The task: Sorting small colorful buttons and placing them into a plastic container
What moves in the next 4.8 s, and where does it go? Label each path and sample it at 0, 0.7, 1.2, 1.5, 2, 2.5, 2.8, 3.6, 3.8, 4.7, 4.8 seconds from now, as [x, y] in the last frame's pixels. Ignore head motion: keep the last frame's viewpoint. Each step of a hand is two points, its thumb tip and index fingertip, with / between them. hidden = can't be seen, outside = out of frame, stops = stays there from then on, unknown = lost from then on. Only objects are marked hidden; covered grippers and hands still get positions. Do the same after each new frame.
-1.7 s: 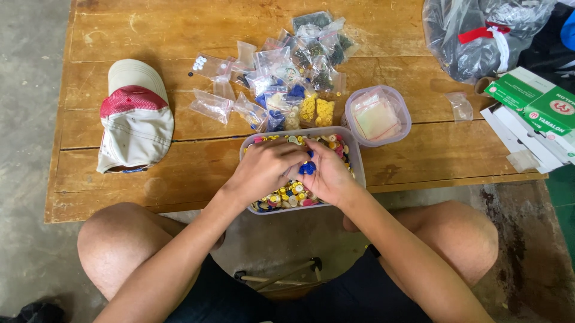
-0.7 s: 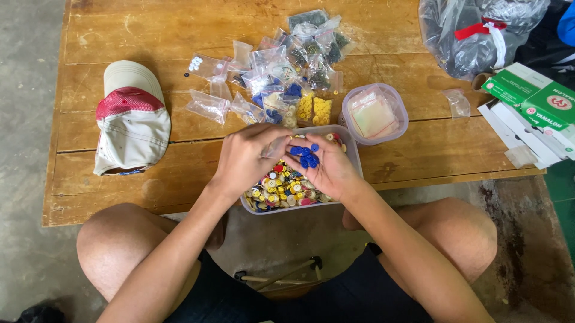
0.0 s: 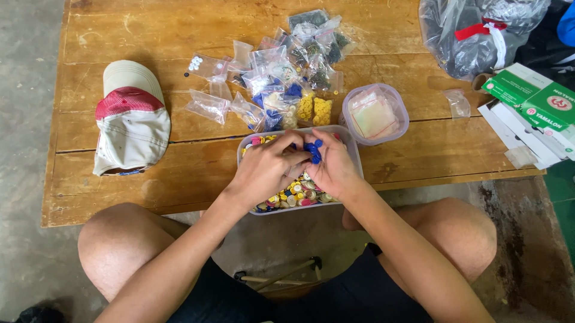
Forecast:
small clear plastic bag: [281, 154] [284, 160] [283, 158] [267, 141] [276, 157] [289, 160] [292, 162] [284, 153] [283, 152] [288, 153] [289, 154]
handful of blue buttons: [314, 151] [311, 153] [310, 155] [316, 153] [315, 167] [314, 152] [311, 149] [298, 148] [294, 147] [303, 145] [302, 145]
left hand: [301, 166]/[306, 162] [297, 156]/[303, 155] [297, 152]/[306, 151] [281, 134]/[291, 128] [294, 158]/[285, 153] [304, 174]/[295, 158] [309, 180]/[296, 159] [299, 168]/[285, 149] [298, 165]/[285, 145] [298, 168]/[292, 139] [299, 168]/[292, 139]
right hand: [314, 127]/[298, 137] [311, 129]/[291, 134] [310, 130]/[294, 135] [310, 133]/[305, 145] [308, 154]/[298, 162] [317, 154]/[300, 140] [314, 154]/[298, 140] [300, 154]/[289, 140] [303, 149]/[291, 139] [307, 148]/[293, 131] [308, 148]/[294, 133]

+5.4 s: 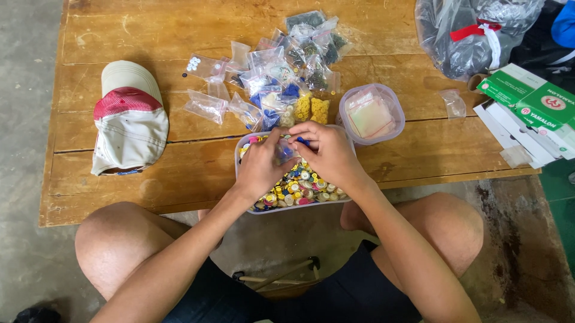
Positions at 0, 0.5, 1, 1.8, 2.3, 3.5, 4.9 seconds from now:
small clear plastic bag: [286, 151] [287, 151] [289, 153] [287, 146] [299, 128] [268, 130] [279, 153]
left hand: [296, 165]/[291, 135] [296, 164]/[293, 135] [295, 166]/[292, 135] [295, 160]/[294, 124] [292, 144]/[289, 130] [279, 135]/[281, 128] [296, 158]/[299, 149]
right hand: [298, 146]/[289, 130] [295, 144]/[291, 135] [301, 148]/[296, 135] [288, 147]/[294, 142] [319, 116]/[321, 121] [323, 160]/[324, 149] [303, 163]/[299, 148]

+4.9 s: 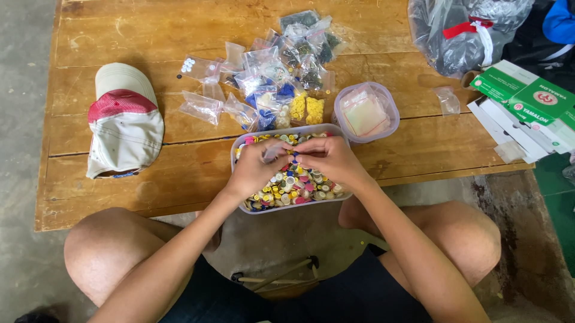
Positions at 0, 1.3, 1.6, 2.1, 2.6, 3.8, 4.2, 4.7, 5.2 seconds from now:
small clear plastic bag: [274, 153] [266, 143] [270, 150] [274, 150] [263, 142] [270, 149] [281, 161] [253, 140] [258, 163]
few small blue buttons: hidden [292, 138] [290, 139] [287, 142] hidden [290, 148] [294, 149] [299, 151] [308, 154]
left hand: [291, 157]/[294, 148] [282, 145]/[284, 128] [289, 151]/[291, 132] [290, 149]/[291, 138] [276, 139]/[280, 132] [285, 148]/[291, 141] [290, 152]/[300, 146] [267, 133]/[273, 134] [262, 172]/[260, 158]
right hand: [298, 162]/[294, 148] [293, 146]/[294, 135] [293, 145]/[292, 135] [292, 145]/[293, 134] [313, 148]/[304, 144] [294, 151]/[291, 146] [301, 134]/[284, 146] [287, 136]/[281, 143] [286, 150]/[278, 150]

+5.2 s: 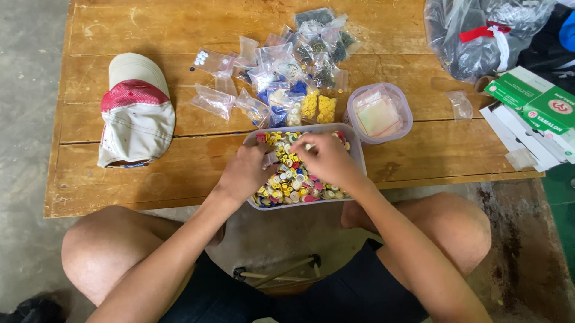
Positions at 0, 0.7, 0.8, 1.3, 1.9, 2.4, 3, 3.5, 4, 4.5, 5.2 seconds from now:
small clear plastic bag: [270, 159] [283, 156] [282, 150] [283, 146] [276, 158] [269, 146] [277, 161] [270, 149] [267, 141] [272, 138] [259, 133]
few small blue buttons: [321, 152] [332, 157] [334, 156] [332, 153] [331, 149] hidden hidden hidden hidden [313, 160] [300, 155]
single blue button: hidden hidden hidden hidden hidden hidden hidden hidden [283, 147] [292, 140] [284, 130]
left hand: [273, 168]/[271, 153] [289, 161]/[292, 157] [289, 156]/[295, 152] [294, 149]/[304, 145] [265, 163]/[274, 159] [272, 158]/[278, 152] [268, 169]/[275, 161] [277, 157]/[277, 151] [280, 149]/[281, 143] [285, 144]/[291, 136] [275, 129]/[282, 129]
right hand: [299, 147]/[291, 146] [327, 146]/[327, 149] [331, 145]/[326, 146] [306, 147]/[307, 144] [327, 126]/[308, 122] [301, 176]/[297, 173] [292, 180]/[292, 173] [295, 179]/[292, 173] [293, 169]/[292, 165] [304, 147]/[302, 152] [290, 138]/[278, 138]

